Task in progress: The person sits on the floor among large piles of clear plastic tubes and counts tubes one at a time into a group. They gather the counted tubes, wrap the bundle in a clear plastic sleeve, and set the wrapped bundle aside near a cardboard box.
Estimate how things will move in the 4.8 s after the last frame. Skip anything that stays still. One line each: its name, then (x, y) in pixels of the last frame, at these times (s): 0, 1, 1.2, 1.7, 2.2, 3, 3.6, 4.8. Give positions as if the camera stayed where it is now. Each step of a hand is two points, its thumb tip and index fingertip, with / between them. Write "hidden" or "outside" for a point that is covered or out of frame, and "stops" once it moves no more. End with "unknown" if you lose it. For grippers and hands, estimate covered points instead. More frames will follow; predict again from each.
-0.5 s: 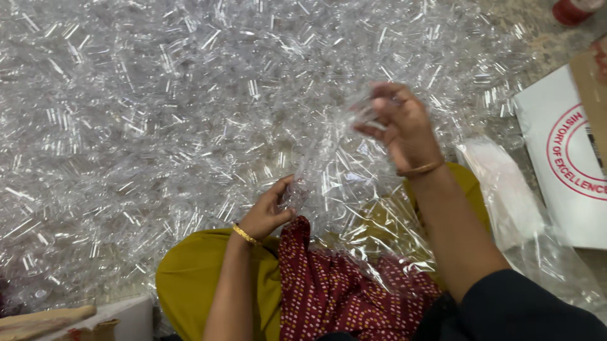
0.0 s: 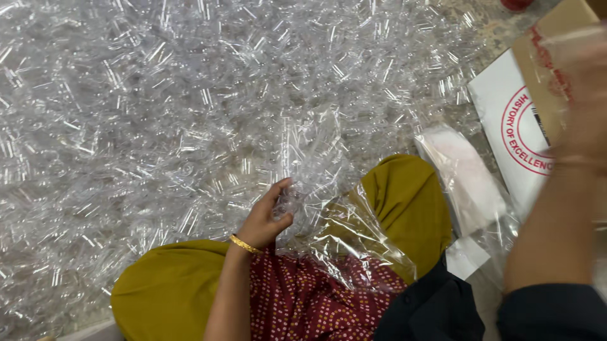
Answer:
long stack of clear plastic tubes: (294, 166) (271, 140) (269, 141) (279, 133) (283, 131) (237, 91) (246, 135) (256, 153)
small clear plastic tube: hidden hidden (371, 125) (513, 100) hidden hidden hidden hidden
small clear plastic tube: hidden hidden hidden hidden hidden (292, 161) (283, 208) hidden
left hand: (290, 217)/(291, 180) (280, 198)/(260, 166) (279, 198)/(258, 166) (288, 194)/(270, 160) (294, 193)/(276, 158) (276, 151)/(249, 112) (261, 193)/(258, 156) (246, 183)/(275, 168)
right hand: (514, 59)/(524, 41) (363, 139)/(364, 131) (365, 138)/(366, 134) (549, 84)/(528, 72) (373, 118)/(364, 103) (303, 172)/(298, 157) (288, 208)/(287, 210) (285, 233)/(285, 208)

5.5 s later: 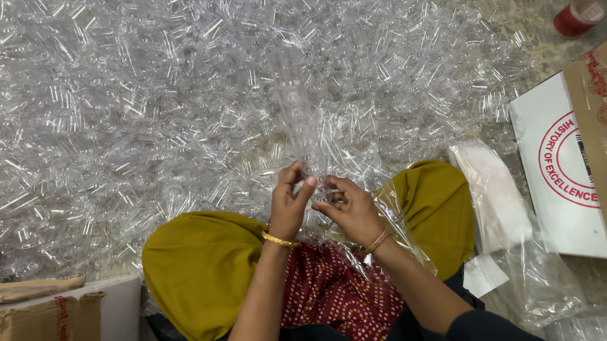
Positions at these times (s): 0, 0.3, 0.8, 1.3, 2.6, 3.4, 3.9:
long stack of clear plastic tubes: (298, 128) (299, 122) (306, 117) (324, 120) (420, 116) (467, 250) hidden
clear plastic sleeve: (370, 194) (370, 194) (370, 194) (370, 194) (370, 194) (391, 144) (426, 204)
left hand: (314, 179)/(306, 158) (316, 185)/(304, 157) (312, 180)/(304, 151) (320, 192)/(309, 160) (385, 211)/(373, 160) (442, 223)/(480, 196) (556, 294)/(566, 247)
right hand: (317, 207)/(324, 182) (314, 204)/(324, 179) (315, 210)/(322, 160) (331, 185)/(331, 163) (392, 208)/(400, 174) (480, 309)/(485, 268) (420, 228)/(422, 200)

